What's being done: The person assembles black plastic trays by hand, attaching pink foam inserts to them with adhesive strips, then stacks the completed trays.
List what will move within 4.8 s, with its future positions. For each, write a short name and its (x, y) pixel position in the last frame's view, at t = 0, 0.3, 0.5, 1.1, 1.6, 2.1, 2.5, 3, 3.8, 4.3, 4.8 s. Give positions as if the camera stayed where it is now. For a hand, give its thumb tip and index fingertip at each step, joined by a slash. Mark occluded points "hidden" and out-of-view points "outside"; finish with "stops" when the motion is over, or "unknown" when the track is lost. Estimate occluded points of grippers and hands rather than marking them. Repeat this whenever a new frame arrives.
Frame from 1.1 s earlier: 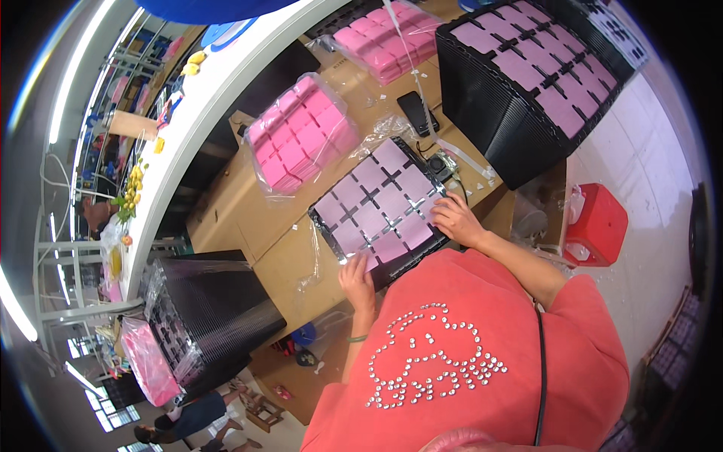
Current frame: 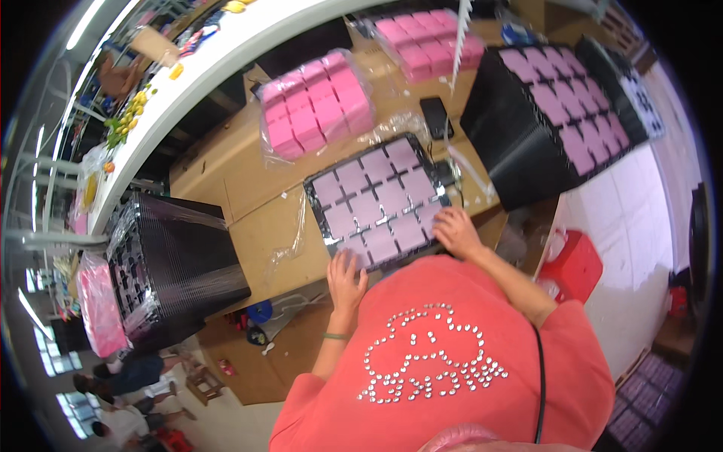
left hand: (363, 272)/(357, 258) (369, 271)/(362, 259) (369, 266)/(364, 257) (361, 255)/(357, 251) (355, 204)/(335, 189) (354, 203)/(333, 187) (361, 252)/(345, 229) (366, 267)/(358, 253) (360, 257)/(356, 256) stops
right hand: (435, 236)/(437, 230) (434, 239)/(434, 232) (434, 236)/(435, 231) (444, 221)/(444, 217) (404, 178)/(406, 160) (407, 169)/(406, 159) (434, 199)/(429, 186) (436, 239)/(432, 228) (440, 233)/(437, 224) stops

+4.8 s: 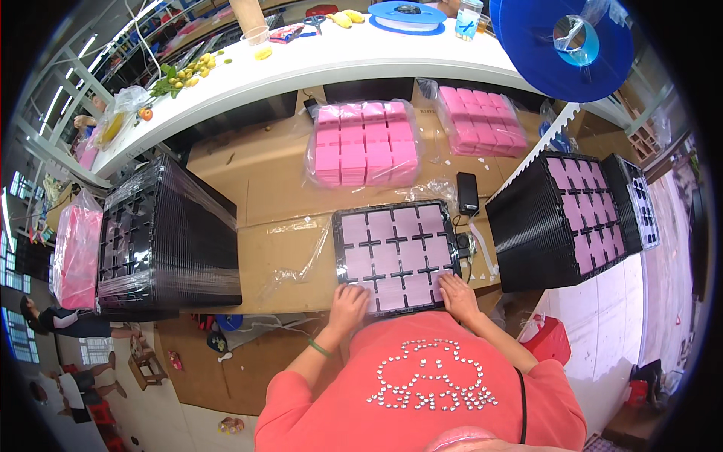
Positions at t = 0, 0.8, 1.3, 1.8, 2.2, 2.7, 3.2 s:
left hand: (368, 302)/(366, 298) (376, 248)/(363, 225) (375, 250)/(363, 228) (371, 254)/(362, 231) (360, 318)/(359, 296) (350, 274)/(343, 259) (345, 264)/(338, 259)
right hand: (442, 296)/(441, 286) (424, 235)/(431, 217) (424, 227)/(427, 220) (431, 234)/(433, 222) (434, 302)/(437, 285) (448, 260)/(450, 252) (448, 248)/(453, 242)

